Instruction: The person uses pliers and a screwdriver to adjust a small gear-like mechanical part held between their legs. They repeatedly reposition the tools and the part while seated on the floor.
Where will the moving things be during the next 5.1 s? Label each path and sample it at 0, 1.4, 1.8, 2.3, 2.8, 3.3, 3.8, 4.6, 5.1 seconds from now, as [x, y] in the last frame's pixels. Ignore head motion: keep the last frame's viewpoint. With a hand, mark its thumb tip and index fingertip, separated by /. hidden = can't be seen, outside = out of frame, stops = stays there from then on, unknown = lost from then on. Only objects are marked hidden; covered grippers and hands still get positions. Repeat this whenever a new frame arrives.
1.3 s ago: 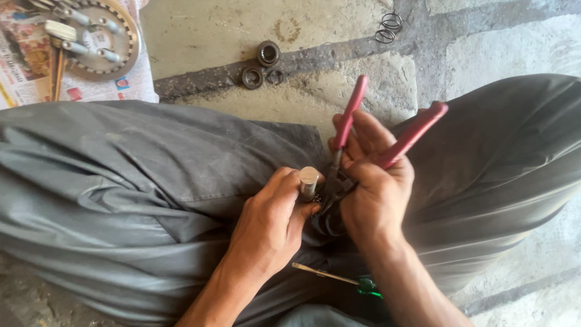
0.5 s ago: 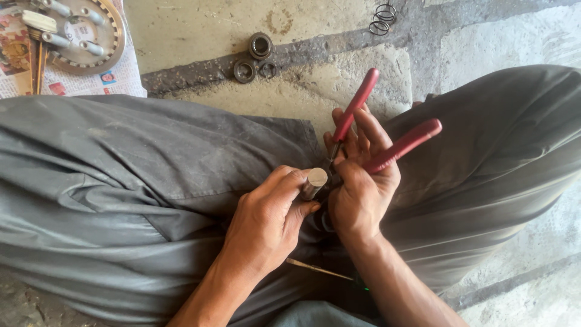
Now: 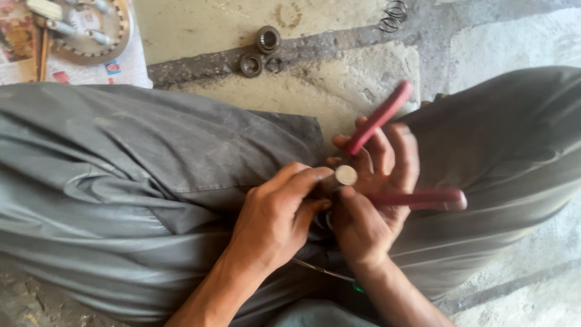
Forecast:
red-handled circlip pliers: [368, 173] [355, 171] [346, 167] [352, 163] [350, 164] [350, 164] [342, 162] [346, 161] [333, 165]
steel shaft with gear: [330, 185] [313, 197] [317, 197] [326, 192] [320, 191] [322, 192] [319, 191] [325, 191] [318, 193]
green-handled screwdriver: [334, 274] [365, 283] outside [321, 234] [290, 243] [278, 242] [291, 242] [305, 251] [301, 258]
left hand: [325, 199]/[329, 170] [352, 287]/[347, 273] [279, 326]/[260, 307] [363, 293]/[360, 274] [300, 280]/[292, 233] [282, 264]/[281, 233] [298, 274]/[299, 234] [309, 268]/[313, 234] [307, 284]/[299, 248]
right hand: [346, 184]/[397, 125] [359, 181]/[396, 125] [359, 170]/[386, 112] [370, 164]/[394, 110] [368, 173]/[396, 113] [370, 173]/[396, 112] [361, 172]/[386, 107] [362, 164]/[385, 105] [348, 175]/[372, 107]

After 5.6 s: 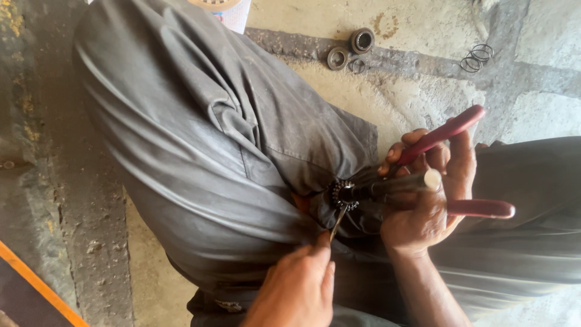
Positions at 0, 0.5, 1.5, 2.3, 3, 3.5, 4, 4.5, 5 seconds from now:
red-handled circlip pliers: [409, 168] [409, 167] [408, 171] [405, 167] [400, 160] [398, 162] [397, 162] [401, 163] [401, 163]
steel shaft with gear: [385, 188] [384, 190] [383, 198] [384, 193] [371, 185] [380, 184] stops
green-handled screwdriver: [329, 242] [331, 248] [343, 239] [317, 220] [318, 230] [355, 252] [323, 238] [331, 239] [328, 232]
left hand: [329, 267]/[326, 241] [332, 286]/[327, 240] [344, 265]/[340, 227] [298, 246]/[305, 206] [302, 266]/[308, 226] [355, 283]/[355, 246] [311, 287]/[313, 231] [324, 278]/[316, 233] [311, 276]/[312, 230]
right hand: [437, 177]/[460, 128] [435, 174]/[457, 127] [429, 174]/[450, 125] [438, 178]/[444, 123] [427, 178]/[438, 124] stops

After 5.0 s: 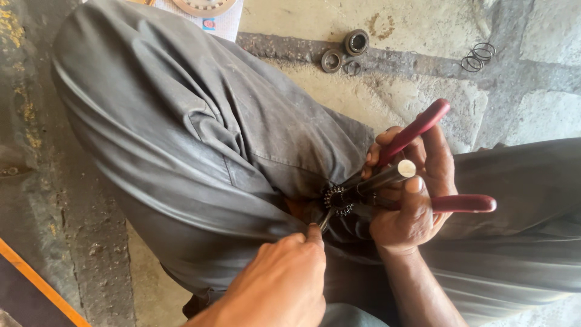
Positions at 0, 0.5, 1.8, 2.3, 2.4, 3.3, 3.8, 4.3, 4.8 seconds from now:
red-handled circlip pliers: [390, 163] [395, 162] [387, 159] [386, 157] [386, 160] [451, 176] [430, 217] [421, 257] [395, 258]
steel shaft with gear: [370, 185] [375, 181] [375, 179] [355, 183] [368, 184] [374, 189] [355, 170] [389, 188] [398, 180]
green-handled screwdriver: [318, 234] [318, 238] [327, 239] [347, 236] [333, 261] [312, 287] [299, 304] stops
left hand: [302, 278]/[306, 231] [299, 286]/[307, 231] [316, 287]/[322, 226] [347, 262]/[347, 223] [330, 285]/[328, 251] [385, 195]/[386, 172] [362, 173]/[366, 159] [396, 173]/[383, 146] [436, 176]/[403, 149]
right hand: [417, 180]/[425, 122] [428, 181]/[434, 122] [422, 175]/[429, 115] [419, 174]/[422, 119] [420, 174]/[423, 118] [446, 163]/[437, 129] [476, 196]/[453, 152] [433, 249]/[422, 206] [417, 241]/[407, 208]

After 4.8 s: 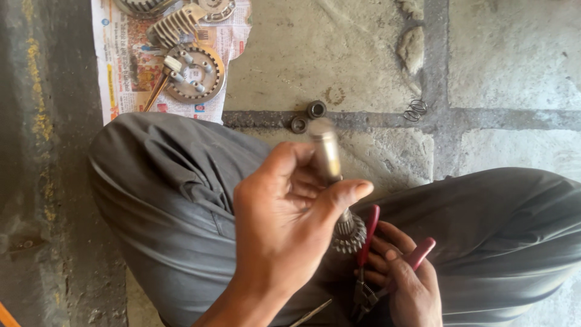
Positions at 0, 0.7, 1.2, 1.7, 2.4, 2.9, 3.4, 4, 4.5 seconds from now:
red-handled circlip pliers: [377, 271] [367, 262] [362, 249] stops
steel shaft with gear: [338, 191] [329, 177] [331, 177] [332, 184] [326, 187] [342, 201] [350, 200] [338, 193] [331, 186]
green-handled screwdriver: [300, 322] [300, 322] [300, 322] hidden hidden [399, 276] [390, 269] [378, 261] [353, 246]
left hand: [360, 185]/[339, 169] [360, 172]/[332, 171] [366, 182]/[334, 162] [361, 196]/[331, 174] [348, 162]/[336, 184] [367, 177]/[349, 203] [381, 188]/[369, 218] [369, 166]/[360, 205] [356, 152]/[347, 188]
right hand: [393, 252]/[384, 225] [374, 257]/[414, 216] [309, 317]/[294, 297] outside [405, 319]/[400, 303] [432, 305]/[405, 269] [418, 290]/[382, 249] [407, 293]/[366, 242] [382, 286]/[356, 234]

